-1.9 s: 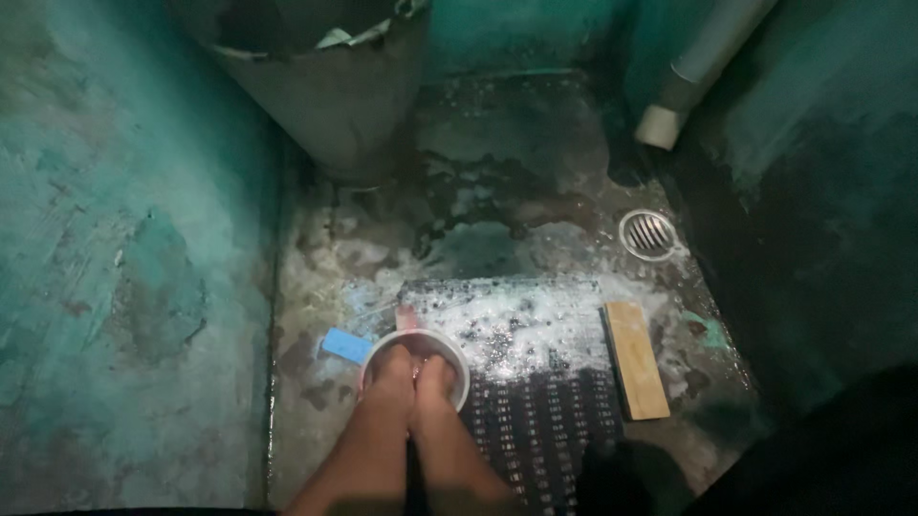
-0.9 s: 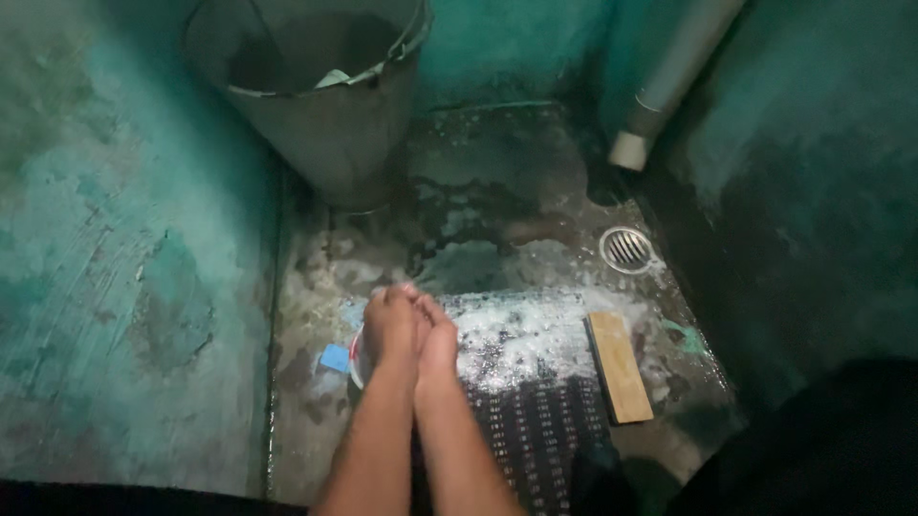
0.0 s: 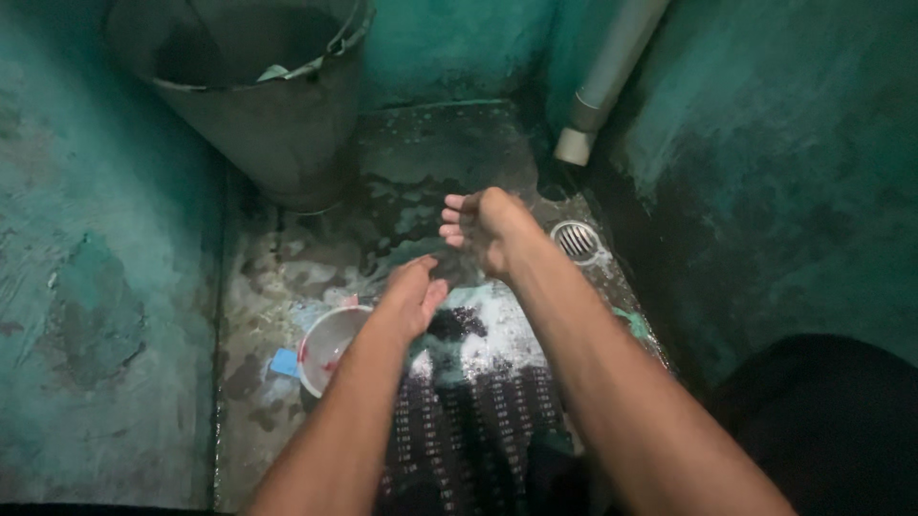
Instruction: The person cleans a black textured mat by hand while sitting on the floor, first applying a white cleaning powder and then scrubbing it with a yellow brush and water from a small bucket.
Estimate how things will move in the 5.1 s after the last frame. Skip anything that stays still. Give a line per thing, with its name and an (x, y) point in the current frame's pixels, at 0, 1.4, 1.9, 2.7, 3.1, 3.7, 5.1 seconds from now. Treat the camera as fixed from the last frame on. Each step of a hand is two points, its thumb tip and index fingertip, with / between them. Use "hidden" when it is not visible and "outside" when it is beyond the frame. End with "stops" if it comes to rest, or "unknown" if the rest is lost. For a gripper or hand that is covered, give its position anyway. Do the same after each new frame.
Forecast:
translucent white plastic mug with red streaks: (337, 350) (358, 382) (371, 390) (351, 350) (321, 345) (321, 345) (360, 377)
left hand: (432, 262)/(440, 257) (362, 361)/(349, 366) (372, 347)/(371, 366) (354, 316)/(372, 324) (396, 222)/(413, 232) (436, 201)/(460, 217) (357, 357)/(359, 368)
right hand: (465, 204)/(448, 205) (364, 346)/(358, 340) (353, 339)/(357, 351) (369, 327)/(365, 329) (415, 218)/(411, 229) (475, 177)/(493, 180) (333, 364)/(337, 346)

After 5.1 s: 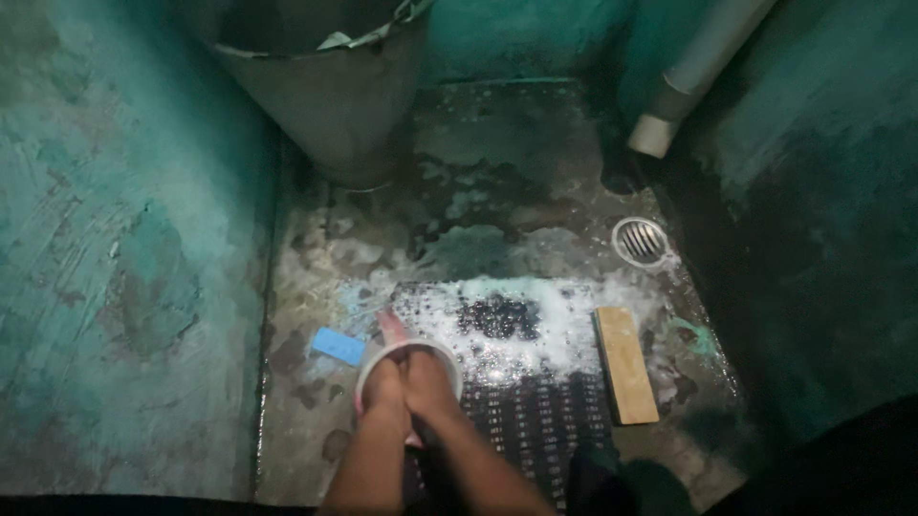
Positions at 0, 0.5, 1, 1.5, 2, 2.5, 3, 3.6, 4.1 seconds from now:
translucent white plastic mug with red streaks: (407, 376) (410, 375) (428, 307) (446, 324) (474, 286) (480, 261) (464, 269) (397, 355) (411, 395)
left hand: (401, 347)/(401, 357) (419, 331)/(418, 344) (457, 287)/(461, 306) (421, 276)/(397, 255) (427, 274)/(422, 262) (425, 228)/(431, 211) (418, 240)/(429, 218) (382, 298)/(362, 295) (409, 284)/(386, 294)
right hand: (381, 359)/(386, 337) (431, 316)/(389, 342) (455, 316)/(441, 311) (559, 210)/(538, 223) (550, 253)/(534, 264) (466, 311)/(452, 288) (490, 310)/(491, 292) (397, 416)/(388, 381) (399, 410)/(400, 386)

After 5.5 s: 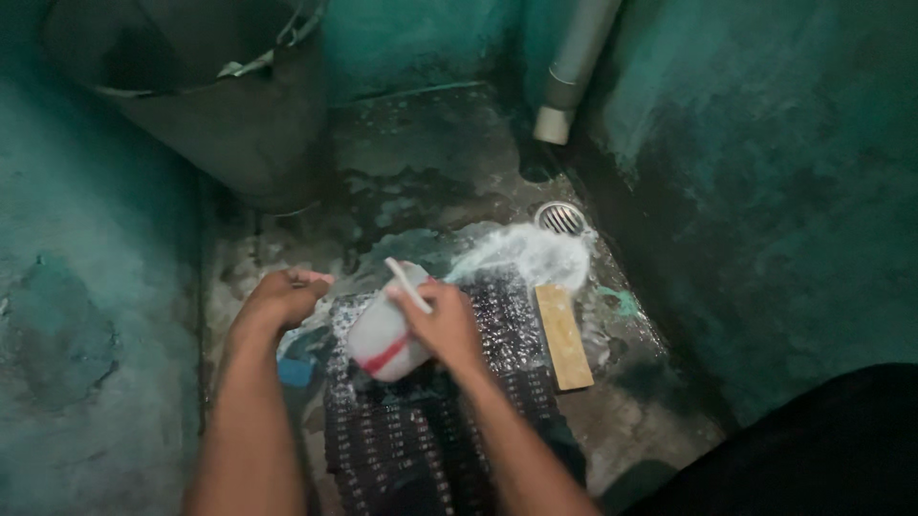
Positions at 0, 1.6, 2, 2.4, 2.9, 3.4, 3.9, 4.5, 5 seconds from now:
translucent white plastic mug with red streaks: (389, 328) (498, 266) (727, 166) outside outside outside (881, 120) outside outside
left hand: (331, 281)/(321, 287) (475, 252)/(455, 236) (707, 128)/(712, 119) outside/(901, 16) outside outside (874, 18)/(864, 10) outside outside
right hand: (394, 297)/(403, 309) (596, 116)/(602, 84) unknown

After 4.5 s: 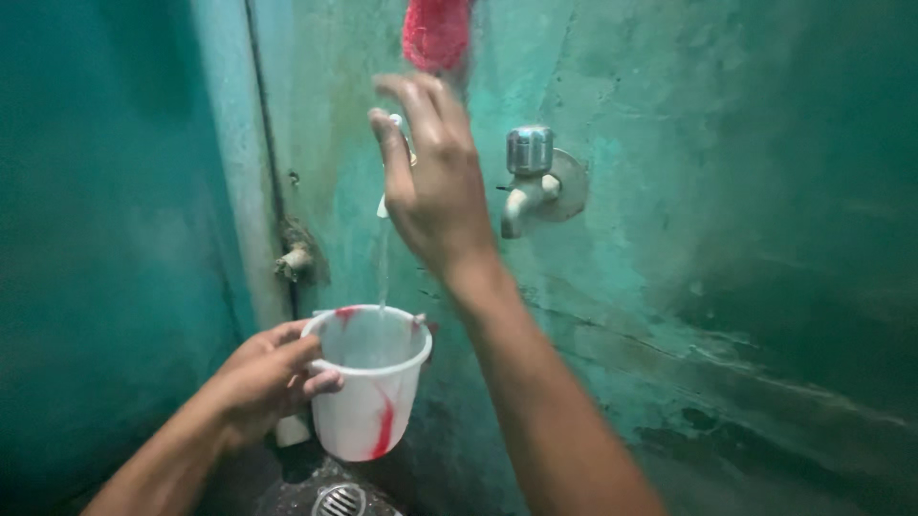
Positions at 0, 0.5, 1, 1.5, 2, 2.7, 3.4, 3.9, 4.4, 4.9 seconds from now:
translucent white plastic mug with red streaks: (366, 381) (360, 367) (363, 373) (371, 399) (370, 414) (379, 411) (387, 412) (385, 414) (382, 421) (382, 434)
white plastic tap handle: (397, 126) (384, 134) (360, 148) (360, 148) (360, 148) (415, 121) stops
left hand: (319, 349)/(337, 333) (317, 326)/(336, 317) (319, 330)/(335, 321) (336, 357)/(346, 348) (337, 386)/(347, 366) (344, 383)/(344, 370) (346, 385)/(354, 394) (345, 383)/(356, 385) (353, 385)/(362, 380) (352, 394)/(365, 389)
right hand: (389, 133)/(387, 113) (361, 147)/(361, 137) (411, 266)/(448, 243) (423, 355)/(419, 370) (422, 349)/(435, 335) (398, 100)/(399, 104) (380, 116)/(395, 110) (385, 145)/(418, 118) (425, 398)/(441, 405) (437, 407)/(450, 404)

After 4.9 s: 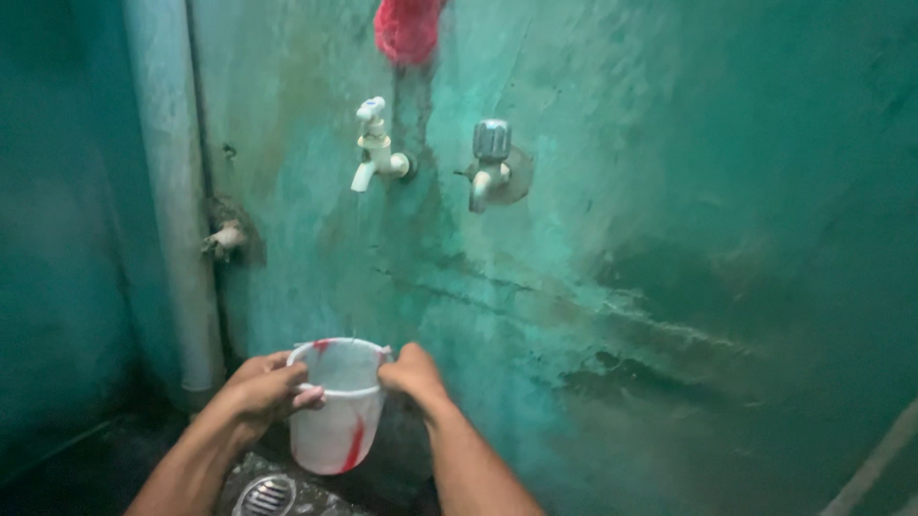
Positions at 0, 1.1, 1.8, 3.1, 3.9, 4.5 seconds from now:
left hand: (306, 369)/(317, 364) (311, 378)/(319, 375) (309, 382)/(319, 372) (304, 383)/(315, 374) (303, 386)/(313, 380) (305, 385)/(313, 382)
right hand: (389, 374)/(400, 371) (383, 382)/(391, 382) stops

